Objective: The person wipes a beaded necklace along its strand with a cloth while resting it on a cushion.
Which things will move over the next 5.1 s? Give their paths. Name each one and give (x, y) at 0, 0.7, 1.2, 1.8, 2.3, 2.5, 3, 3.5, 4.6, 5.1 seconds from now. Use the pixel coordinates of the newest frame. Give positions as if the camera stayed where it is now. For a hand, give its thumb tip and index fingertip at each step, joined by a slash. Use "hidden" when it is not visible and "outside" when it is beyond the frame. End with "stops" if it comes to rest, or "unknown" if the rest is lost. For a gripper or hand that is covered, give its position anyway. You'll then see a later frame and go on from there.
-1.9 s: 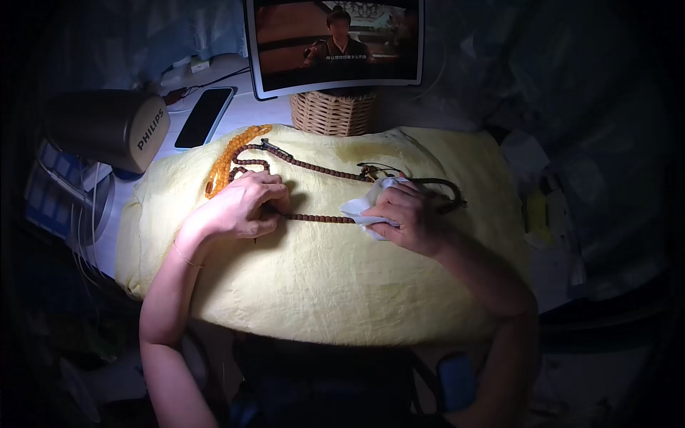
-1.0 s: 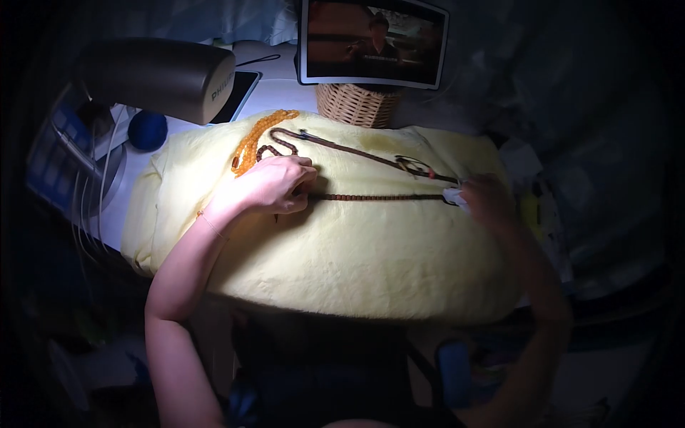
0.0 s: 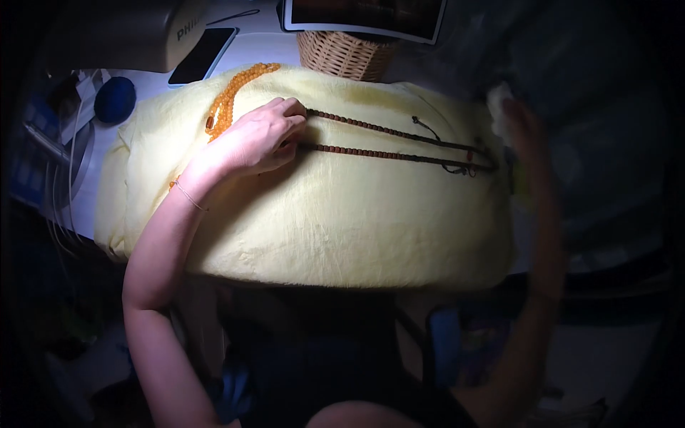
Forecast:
dark brown beaded necklace: (369, 153) (329, 144) (331, 147) stops
white wiping cloth: (500, 109) (368, 152) stops
right hand: (497, 109)/(496, 96) (374, 162)/(368, 147) (377, 167)/(373, 151) stops

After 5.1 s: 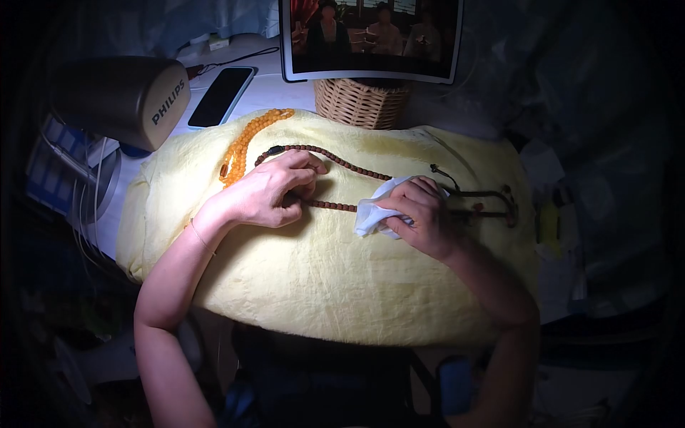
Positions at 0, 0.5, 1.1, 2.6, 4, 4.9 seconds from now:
dark brown beaded necklace: (340, 207) (341, 207) (347, 208) (357, 204) (346, 195) (350, 198)
white wiping cloth: (378, 209) (378, 207) (387, 203) (400, 193) (402, 179) (394, 187)
left hand: (295, 208)/(298, 195) (295, 206)/(301, 195) (299, 207)/(302, 195) (296, 203)/(301, 191) (296, 192)/(307, 182) (307, 196)/(310, 181)
right hand: (385, 222)/(381, 206) (387, 219)/(383, 205) (387, 222)/(389, 207) (397, 202)/(402, 196) (390, 215)/(384, 192) (385, 217)/(386, 204)

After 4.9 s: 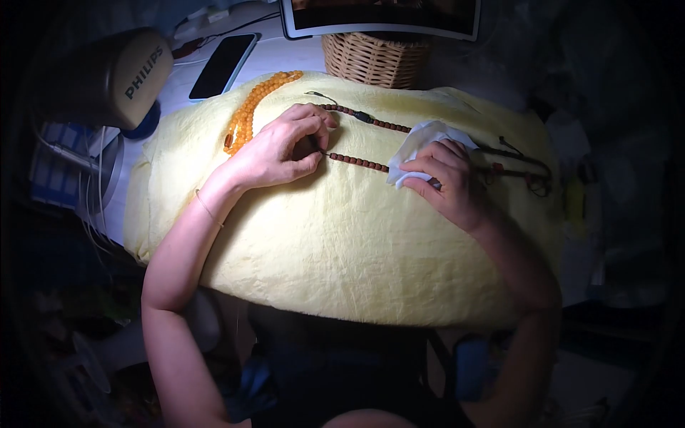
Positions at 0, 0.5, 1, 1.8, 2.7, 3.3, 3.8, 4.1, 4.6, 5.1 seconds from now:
dark brown beaded necklace: (366, 164) (368, 167) (371, 170) (369, 171) (369, 171) (369, 174) stops
left hand: (318, 162)/(322, 146) (318, 167)/(320, 154) (323, 174)/(330, 153) (307, 169)/(319, 154) (312, 168)/(318, 155) (320, 175)/(322, 160) (305, 172)/(310, 153) (318, 174)/(320, 162) (303, 169)/(315, 155) (299, 172)/(306, 159)
right hand: (405, 184)/(407, 170) (406, 185)/(407, 170) (407, 188)/(408, 174) (405, 190)/(408, 174) (406, 191)/(408, 176) (406, 192)/(409, 177) (407, 197)/(414, 184) stops

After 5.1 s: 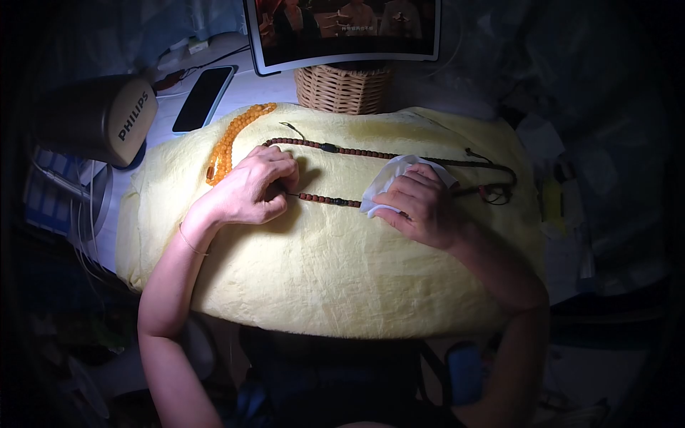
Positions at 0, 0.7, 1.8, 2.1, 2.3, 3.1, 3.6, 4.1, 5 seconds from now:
left hand: (276, 200)/(282, 187) (282, 202)/(287, 190) (289, 205)/(291, 190) (287, 204)/(291, 191) (296, 204)/(298, 193) (286, 206)/(291, 192) (307, 213)/(308, 194) (306, 214)/(308, 198) (292, 213)/(296, 196)

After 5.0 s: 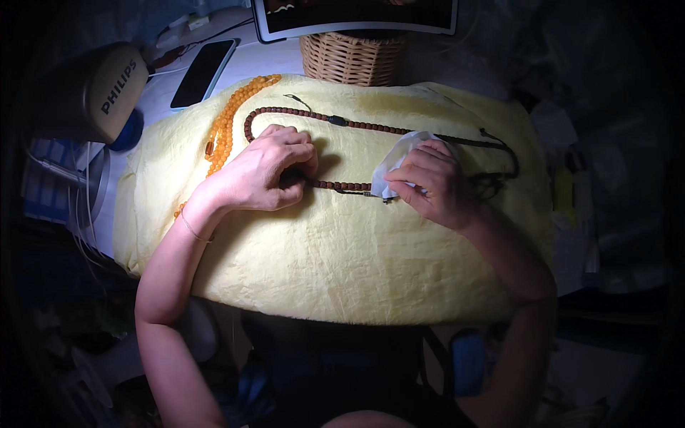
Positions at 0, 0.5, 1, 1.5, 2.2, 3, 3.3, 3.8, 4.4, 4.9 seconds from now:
left hand: (297, 190)/(302, 172) (297, 190)/(303, 171) (298, 189)/(304, 174) (306, 191)/(307, 175) (294, 188)/(303, 168) (300, 190)/(308, 172) (293, 192)/(303, 171) (303, 189)/(306, 171) (307, 202)/(310, 174) (307, 233)/(314, 171)

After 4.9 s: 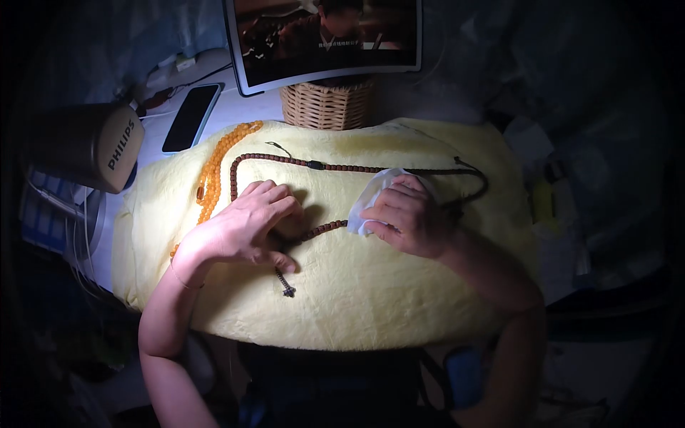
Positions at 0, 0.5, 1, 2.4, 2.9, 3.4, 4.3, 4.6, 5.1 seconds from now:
left hand: (293, 271)/(296, 213) (270, 238)/(283, 221) (259, 236)/(282, 219) (273, 236)/(279, 218) (272, 236)/(279, 218) (277, 236)/(282, 218) (283, 237)/(288, 220) (286, 238)/(286, 218) (290, 239)/(289, 217)

